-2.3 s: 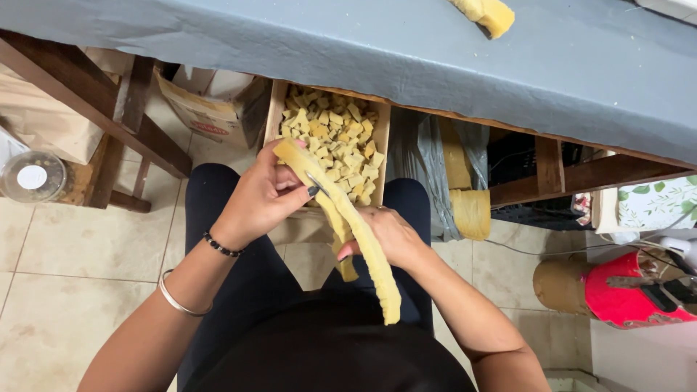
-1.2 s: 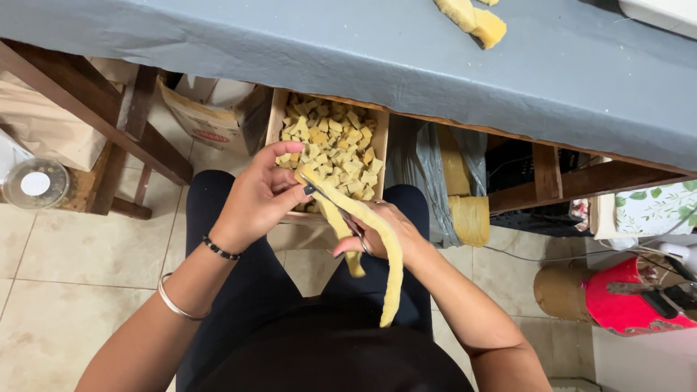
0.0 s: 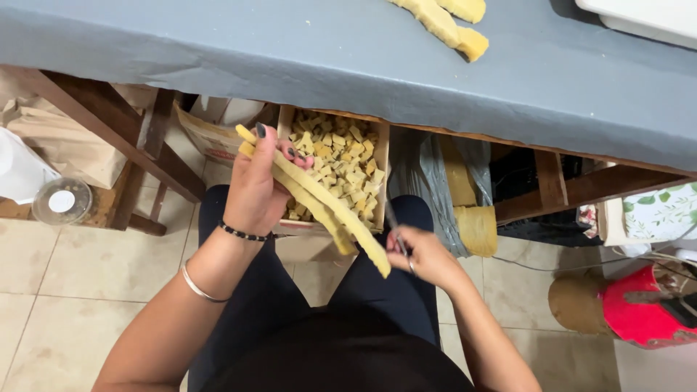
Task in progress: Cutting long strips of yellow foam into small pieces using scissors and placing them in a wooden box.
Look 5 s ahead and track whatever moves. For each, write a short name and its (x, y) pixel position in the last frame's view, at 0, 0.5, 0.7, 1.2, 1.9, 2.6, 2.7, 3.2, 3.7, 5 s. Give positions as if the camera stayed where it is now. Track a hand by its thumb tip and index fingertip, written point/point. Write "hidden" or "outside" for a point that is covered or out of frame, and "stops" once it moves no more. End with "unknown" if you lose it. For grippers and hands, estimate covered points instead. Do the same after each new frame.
metal scissors: (396, 233) (360, 190) (377, 187) (384, 173) (379, 174) (413, 167) (401, 180) (392, 181) (378, 236) (343, 238)
long yellow foam strips: (314, 196) (322, 183) (340, 196) (335, 186) (338, 177) (334, 176) (334, 180) (315, 152) (259, 131) (284, 128)
left hand: (266, 129)/(280, 142) (292, 120)/(309, 140) (308, 158)/(314, 137) (340, 242)/(325, 217) (335, 233)/(315, 210) (334, 254)/(338, 250) (338, 245)/(340, 237) (337, 240)/(328, 204) (302, 214)/(266, 177) (309, 209)/(283, 173)
right hand: (385, 262)/(390, 249) (328, 218)/(348, 184) (334, 222)/(344, 194) (355, 198)/(355, 172) (331, 195)/(334, 173) (357, 193)/(367, 161) (336, 218)/(359, 165) (333, 193)/(351, 175) (360, 291)/(357, 229) (334, 281)/(350, 263)

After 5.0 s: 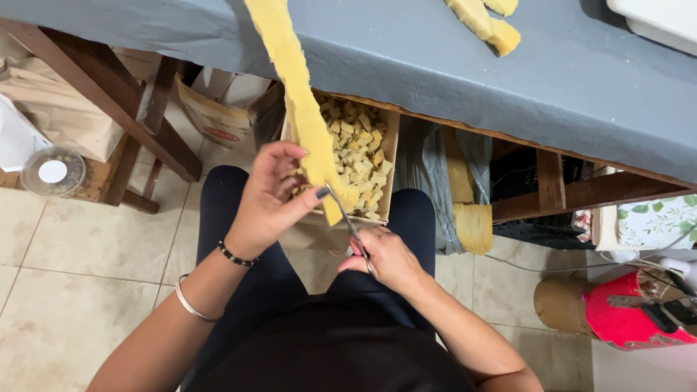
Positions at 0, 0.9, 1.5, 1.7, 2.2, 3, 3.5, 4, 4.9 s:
metal scissors: (351, 226) (348, 227) (349, 230) (350, 231) (347, 229) (341, 228) (353, 242) stops
long yellow foam strips: (304, 109) (317, 119) (311, 120) (308, 122) (308, 143) (301, 153) (314, 167) (295, 172) (297, 161)
left hand: (323, 195)/(299, 156) (328, 196)/(313, 169) (325, 185)/(300, 154) (320, 179)/(304, 159) (319, 197)/(306, 183) (306, 181)/(308, 155) (328, 196)/(317, 168) (325, 203)/(322, 163) (316, 196)/(320, 153)
right hand: (340, 269)/(356, 253) (337, 272)/(349, 250) (335, 269)/(354, 252) (337, 272)/(355, 255) (335, 282)/(342, 248) (341, 279)/(342, 249) (344, 292)/(348, 241) (348, 293)/(354, 258) (348, 288)/(349, 256)

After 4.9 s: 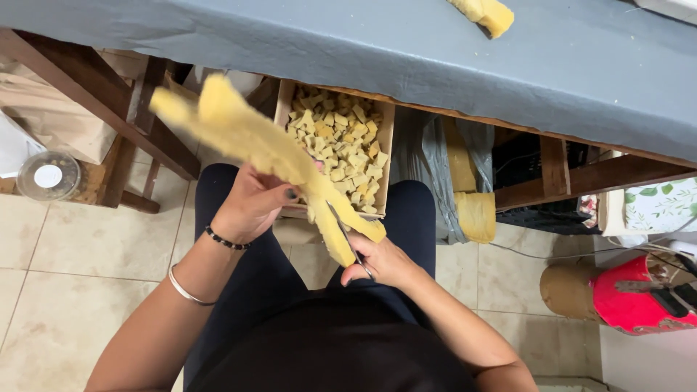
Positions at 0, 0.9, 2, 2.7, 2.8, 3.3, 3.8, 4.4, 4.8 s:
metal scissors: (347, 237) (341, 228) (337, 224) (343, 226) (344, 228) (349, 230) (344, 225) stops
long yellow foam strips: (283, 158) (283, 146) (284, 143) (292, 145) (290, 146) (308, 160) (312, 160) (306, 164) (306, 163)
left hand: (304, 193)/(307, 149) (307, 186)/(288, 144) (302, 168)/(295, 149) (307, 166)/(300, 153) (304, 166)/(296, 152) (326, 185)/(320, 173) (311, 172)/(306, 155) (302, 158)/(293, 136) (303, 160)/(294, 136)
right hand: (343, 285)/(344, 252) (334, 268)/(352, 246) (330, 269)/(346, 250) (347, 281)/(354, 263) (351, 279)/(352, 267) (333, 275)/(349, 242) (337, 271)/(354, 246) stops

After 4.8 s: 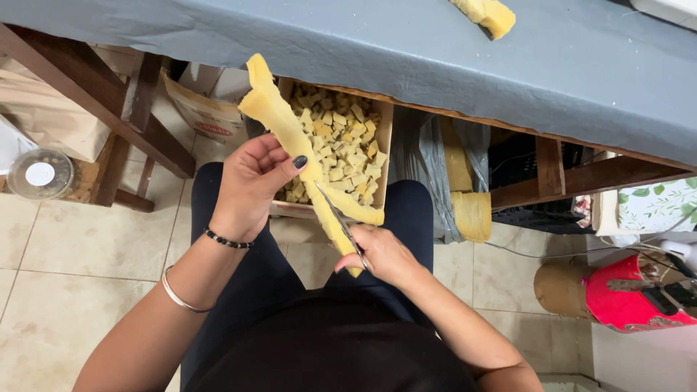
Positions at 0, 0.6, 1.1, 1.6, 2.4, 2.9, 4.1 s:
long yellow foam strips: (307, 163) (311, 164) (305, 159) (312, 169) (311, 172) (317, 183) (316, 179)
left hand: (305, 160)/(295, 136) (314, 173)/(307, 153) (309, 164)/(302, 148) (304, 164)/(297, 149) (314, 178)/(301, 162) (310, 185)/(302, 174) (303, 158)/(293, 158)
right hand: (337, 267)/(351, 247) (327, 275)/(340, 241) (326, 261)/(343, 241) (327, 262)/(344, 247) (327, 280)/(335, 249) (324, 262)/(342, 240) (324, 261)/(342, 245)

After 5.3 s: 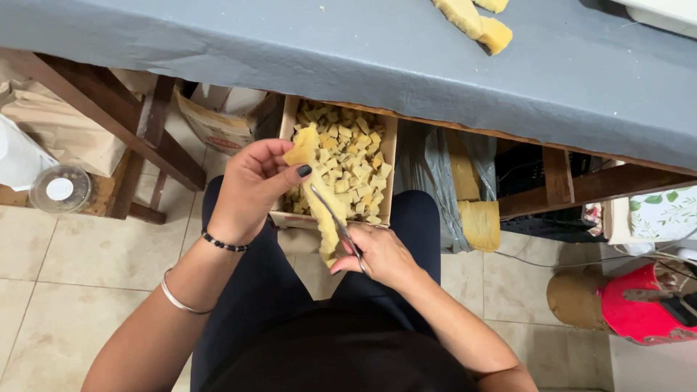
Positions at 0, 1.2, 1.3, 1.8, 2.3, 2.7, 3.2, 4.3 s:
metal scissors: (339, 223) (342, 226) (343, 223) (344, 219) (347, 226) (342, 197) (339, 182) (413, 169)
long yellow foam strips: (319, 194) (327, 192) (328, 192) (328, 199) (329, 213) (333, 206) (335, 201) (317, 187)
left hand: (311, 170)/(299, 147) (328, 178)/(322, 165) (324, 175)/(317, 162) (318, 171)/(312, 166) (328, 180)/(325, 178) (331, 174)/(326, 171) (363, 185)/(359, 186) (360, 184)/(362, 157)
right hand: (333, 270)/(351, 249) (331, 280)/(342, 242) (332, 276)/(343, 242) (332, 264)/(347, 244) (332, 267)/(346, 239) (328, 255)/(338, 229) (332, 242)/(339, 237) (354, 203)/(373, 179)

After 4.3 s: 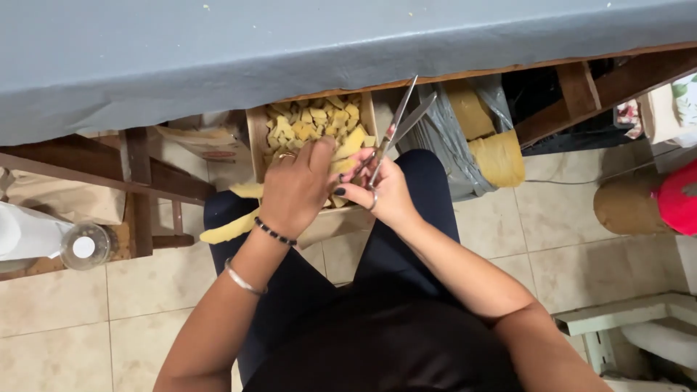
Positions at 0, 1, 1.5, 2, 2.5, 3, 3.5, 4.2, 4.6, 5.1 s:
metal scissors: (388, 138) (404, 144) (369, 208) (349, 193) (355, 195) (345, 196) (350, 197) (343, 194) (350, 197) (339, 199)
long yellow foam strips: (292, 187) (304, 187) (295, 188) (274, 216) (274, 219) (278, 229) (277, 222) (289, 215) (276, 213) (274, 220)
left hand: (337, 170)/(328, 143) (330, 187)/(328, 159) (326, 174)/(316, 150) (314, 173)/(313, 166) (303, 177)/(299, 160) (325, 181)/(323, 171) (312, 173)/(304, 145) (310, 198)/(303, 172) (300, 187)/(286, 172) (316, 191)/(304, 169)
right hand: (335, 192)/(349, 161) (361, 175)/(369, 162) (364, 255)/(365, 233) (344, 224)/(360, 227) (355, 220)/(361, 228) (343, 230)/(356, 228) (349, 226)/(353, 225) (339, 225)/(352, 226) (354, 232)/(356, 234) (338, 233)/(352, 231)

